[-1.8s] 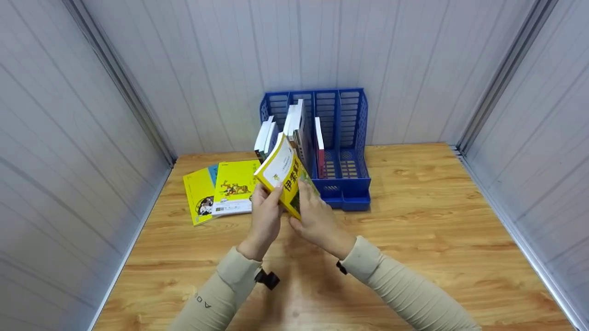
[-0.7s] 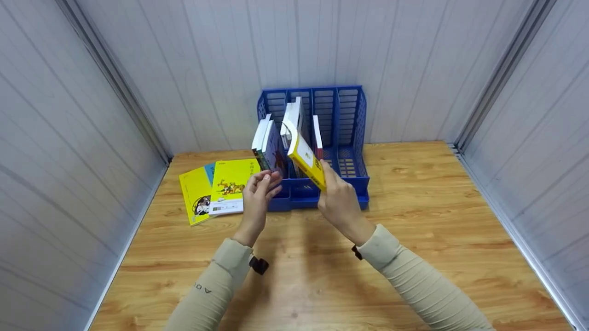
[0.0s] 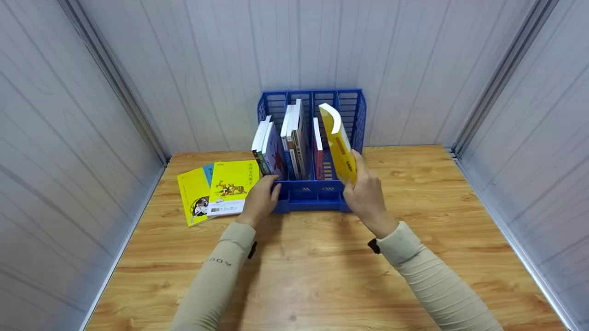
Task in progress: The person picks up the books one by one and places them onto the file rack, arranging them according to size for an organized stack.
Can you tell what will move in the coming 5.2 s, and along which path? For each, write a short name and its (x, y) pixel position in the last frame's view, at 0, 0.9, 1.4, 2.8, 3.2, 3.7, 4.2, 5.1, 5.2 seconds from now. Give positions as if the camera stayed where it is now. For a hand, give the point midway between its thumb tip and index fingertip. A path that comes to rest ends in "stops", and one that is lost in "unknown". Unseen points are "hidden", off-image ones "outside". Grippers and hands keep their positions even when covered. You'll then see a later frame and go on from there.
small golden-yellow book: (339, 144) (343, 131) (339, 126) (326, 133) (322, 137) (322, 149) stops
right hand: (346, 162) (344, 142) (340, 135) (321, 146) (318, 152) (316, 165) (315, 168) (336, 171) (337, 172)

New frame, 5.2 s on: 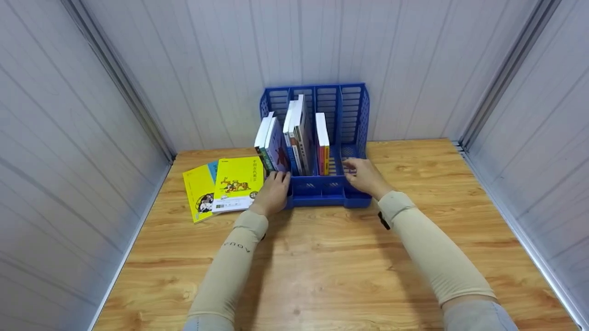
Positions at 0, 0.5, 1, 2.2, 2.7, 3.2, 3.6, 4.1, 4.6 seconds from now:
yellow book with white bottom band: (238, 185) (238, 185) (238, 185) (240, 183) (241, 183) (241, 179) (241, 177) (233, 164) (230, 148)
left hand: (285, 179) (264, 178) (235, 183) (228, 203) (227, 200) (225, 191) (226, 187) (220, 178) (218, 170)

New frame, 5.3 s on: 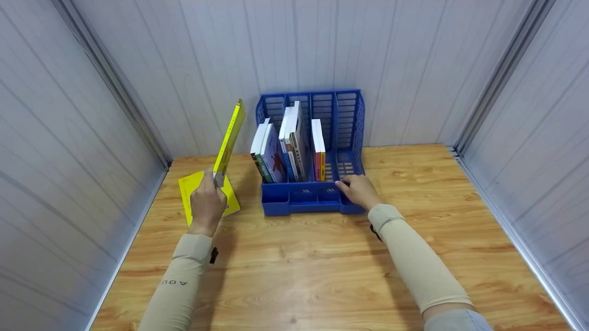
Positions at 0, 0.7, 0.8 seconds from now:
yellow book with white bottom band: (229, 143) (243, 136) (248, 133)
left hand: (213, 173) (219, 164) (222, 163)
right hand: (336, 183) (336, 172) (337, 168)

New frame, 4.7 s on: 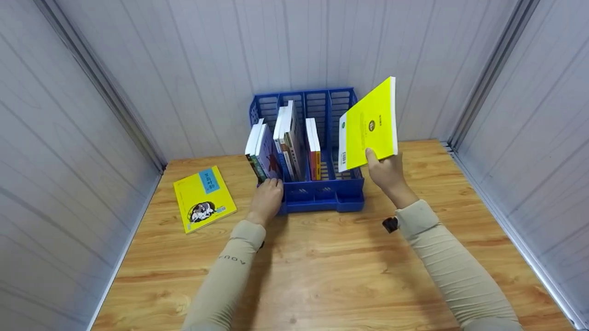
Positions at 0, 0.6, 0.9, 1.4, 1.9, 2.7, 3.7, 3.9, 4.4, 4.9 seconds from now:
yellow book with white bottom band: (368, 128) (355, 135) (347, 137) (340, 136) (338, 140) (338, 140) (351, 143) stops
left hand: (276, 182) (275, 184) (275, 185) (274, 186) (275, 185) (275, 186) (277, 186) (278, 184) (267, 186) (244, 189)
right hand: (366, 138) (350, 144) (343, 145) (337, 143) (334, 148) (332, 145) (359, 160) (359, 162) (347, 172) (338, 178)

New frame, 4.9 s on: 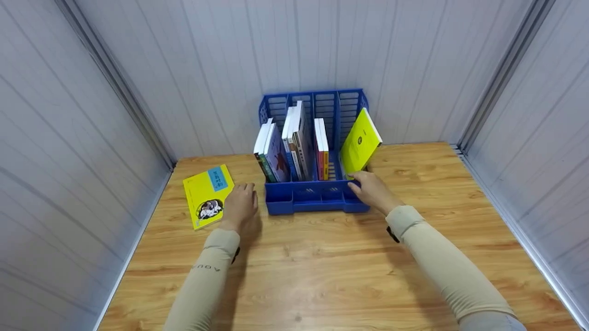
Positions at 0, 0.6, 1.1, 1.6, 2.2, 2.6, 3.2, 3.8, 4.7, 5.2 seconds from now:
yellow book with blue title label: (212, 195) (212, 195) (212, 195) (213, 194) (213, 193) (213, 193) (216, 195) (219, 191) (225, 156) (238, 146)
left hand: (252, 187) (217, 199) (208, 209) (210, 211) (210, 211) (207, 213) (207, 213) (205, 204) (216, 183) (222, 173)

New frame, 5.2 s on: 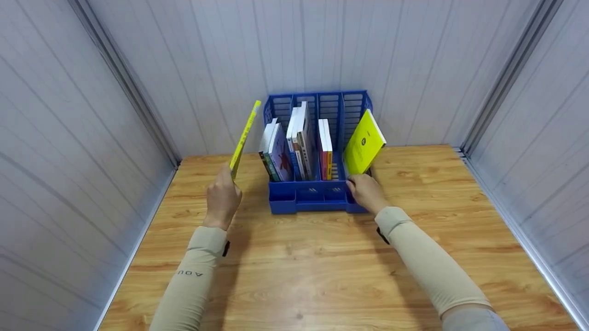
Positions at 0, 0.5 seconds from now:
yellow book with blue title label: (244, 144) (269, 130)
left hand: (227, 171) (240, 162)
right hand: (345, 183) (337, 163)

